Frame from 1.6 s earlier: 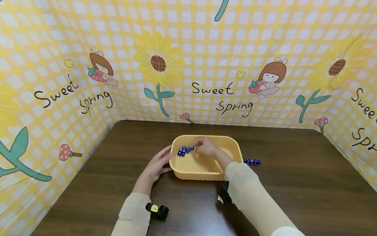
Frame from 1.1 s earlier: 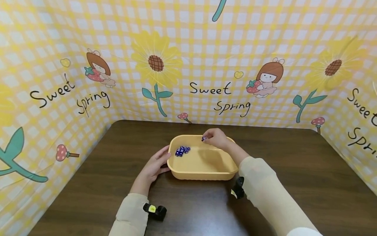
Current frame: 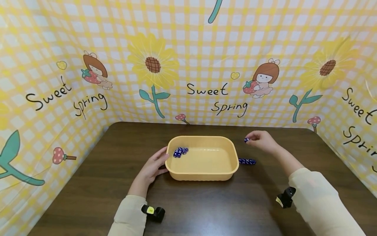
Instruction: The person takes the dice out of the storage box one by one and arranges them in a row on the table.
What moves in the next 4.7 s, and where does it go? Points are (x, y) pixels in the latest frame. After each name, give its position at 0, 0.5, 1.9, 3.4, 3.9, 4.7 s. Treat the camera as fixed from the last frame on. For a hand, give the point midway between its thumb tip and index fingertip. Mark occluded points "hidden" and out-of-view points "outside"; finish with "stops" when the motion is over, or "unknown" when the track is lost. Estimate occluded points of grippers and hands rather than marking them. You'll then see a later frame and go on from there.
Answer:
blue die with white pips: (246, 140) (259, 154) (258, 161) stops
right hand: (239, 140) (252, 153) (250, 161) (233, 130) (215, 127) (192, 135)

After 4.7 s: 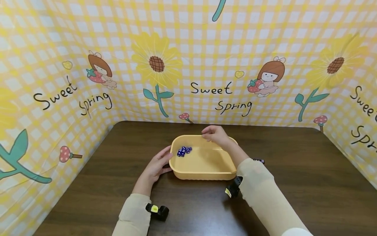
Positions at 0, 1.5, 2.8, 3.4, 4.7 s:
blue die with white pips: (188, 151) (188, 151) (188, 151) (188, 151) (191, 142)
right hand: (195, 134) (182, 148) (181, 151) (181, 154) (185, 142)

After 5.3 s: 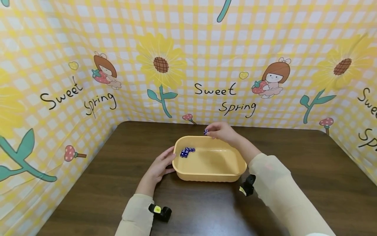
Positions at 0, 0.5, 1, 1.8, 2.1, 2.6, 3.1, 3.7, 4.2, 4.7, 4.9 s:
blue die with white pips: (206, 132) (234, 130) (257, 137) (271, 158) (272, 160) (270, 163) stops
right hand: (199, 132) (227, 130) (250, 135) (264, 157) (265, 159) (263, 162) (262, 162) (267, 154) (267, 140) (255, 129) (246, 127)

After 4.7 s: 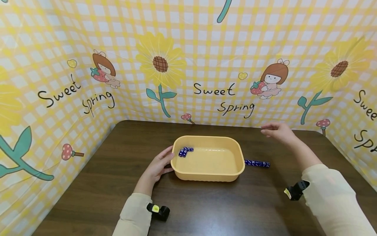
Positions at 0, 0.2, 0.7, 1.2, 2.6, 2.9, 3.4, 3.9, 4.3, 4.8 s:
right hand: (253, 129) (245, 127) (222, 127) (205, 132) (183, 147) (185, 148) (184, 149) (184, 150) (186, 153) (186, 154)

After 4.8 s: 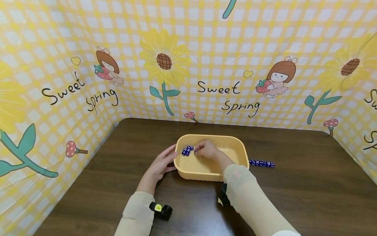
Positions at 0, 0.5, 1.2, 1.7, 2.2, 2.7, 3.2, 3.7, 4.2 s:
blue die with white pips: (196, 151) (196, 148) (210, 139) (225, 134) (247, 134) (266, 147) (275, 157) (278, 163) (276, 164)
right hand: (189, 153) (189, 149) (202, 138) (217, 133) (240, 134) (259, 145) (268, 157) (270, 161) (268, 162)

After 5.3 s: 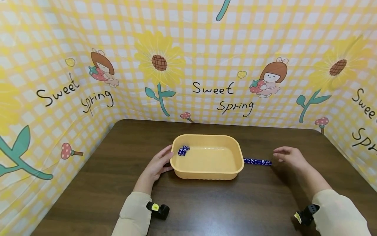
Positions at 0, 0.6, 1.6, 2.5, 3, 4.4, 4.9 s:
right hand: (266, 152) (263, 133) (217, 123) (185, 135) (177, 145) (178, 154) (177, 154)

